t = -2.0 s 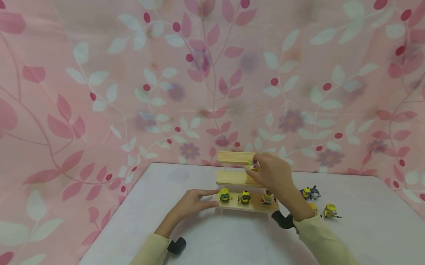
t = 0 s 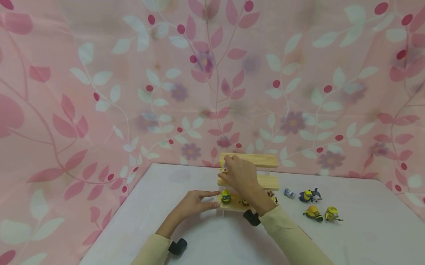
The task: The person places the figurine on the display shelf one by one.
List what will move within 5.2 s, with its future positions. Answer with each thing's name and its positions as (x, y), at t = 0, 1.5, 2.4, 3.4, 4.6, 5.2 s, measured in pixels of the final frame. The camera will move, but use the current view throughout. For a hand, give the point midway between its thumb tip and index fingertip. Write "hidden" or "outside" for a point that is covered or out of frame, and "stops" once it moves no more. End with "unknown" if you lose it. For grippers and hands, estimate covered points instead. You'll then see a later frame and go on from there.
right hand: (223, 172) (234, 177) (255, 185) (292, 199) (310, 213) (313, 215)

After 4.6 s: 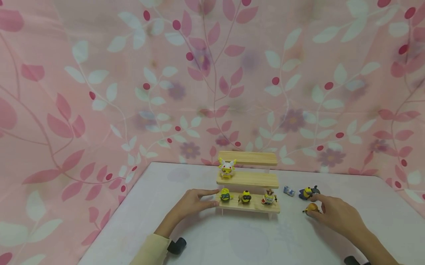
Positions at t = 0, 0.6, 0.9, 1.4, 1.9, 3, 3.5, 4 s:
orange-topped minion figurine: (312, 209) (312, 209) (312, 208) (312, 205) (309, 197) (278, 176) (266, 170) (252, 169)
right hand: (310, 211) (312, 214) (312, 213) (312, 208) (307, 202) (277, 180) (264, 174) (251, 171)

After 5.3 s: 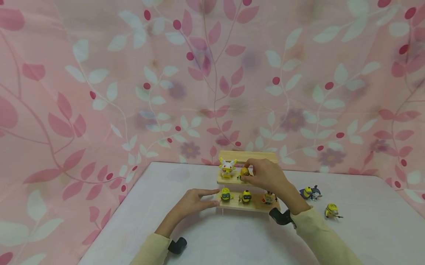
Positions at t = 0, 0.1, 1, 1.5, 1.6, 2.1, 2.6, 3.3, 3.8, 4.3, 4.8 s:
right hand: (242, 175) (242, 175) (257, 176) (276, 181) (280, 182) (294, 190) (307, 197) (324, 206) (329, 211) stops

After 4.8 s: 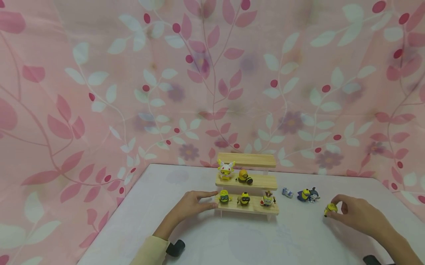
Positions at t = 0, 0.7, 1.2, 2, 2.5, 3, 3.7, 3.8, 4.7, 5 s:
yellow and grey minion figurine: (331, 209) (323, 201) (317, 193) (293, 178) (279, 174) (271, 173) (267, 175) stops
right hand: (329, 212) (321, 204) (314, 196) (291, 181) (278, 177) (269, 176) (265, 178) (265, 177) (270, 180) (275, 181)

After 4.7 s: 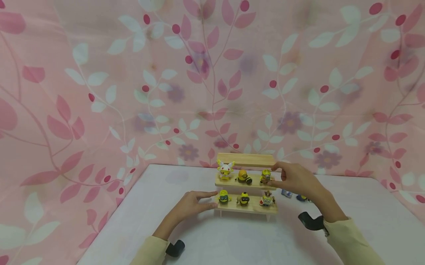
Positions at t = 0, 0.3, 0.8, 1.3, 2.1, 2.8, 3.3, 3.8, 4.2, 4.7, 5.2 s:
small blue figurine: (286, 194) (286, 194) (286, 194) (286, 194) (286, 194) (284, 191) (285, 190) (287, 191) (290, 188) (289, 180) (280, 167)
right hand: (270, 180) (275, 181) (282, 187) (282, 189) (285, 191) (285, 194) (286, 194) (288, 195) (290, 194) (288, 185) (278, 171)

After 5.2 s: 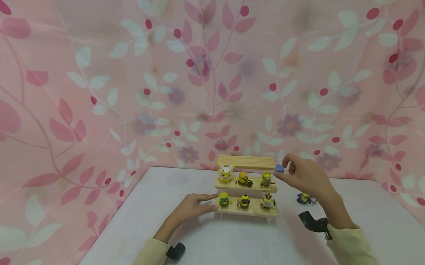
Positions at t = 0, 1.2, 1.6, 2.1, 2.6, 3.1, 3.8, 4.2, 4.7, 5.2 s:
small blue figurine: (280, 169) (235, 149) (228, 150) (226, 154) stops
right hand: (279, 173) (233, 154) (227, 154) (224, 158) (224, 159) (224, 162) (225, 161) (235, 159) (247, 164) (263, 169)

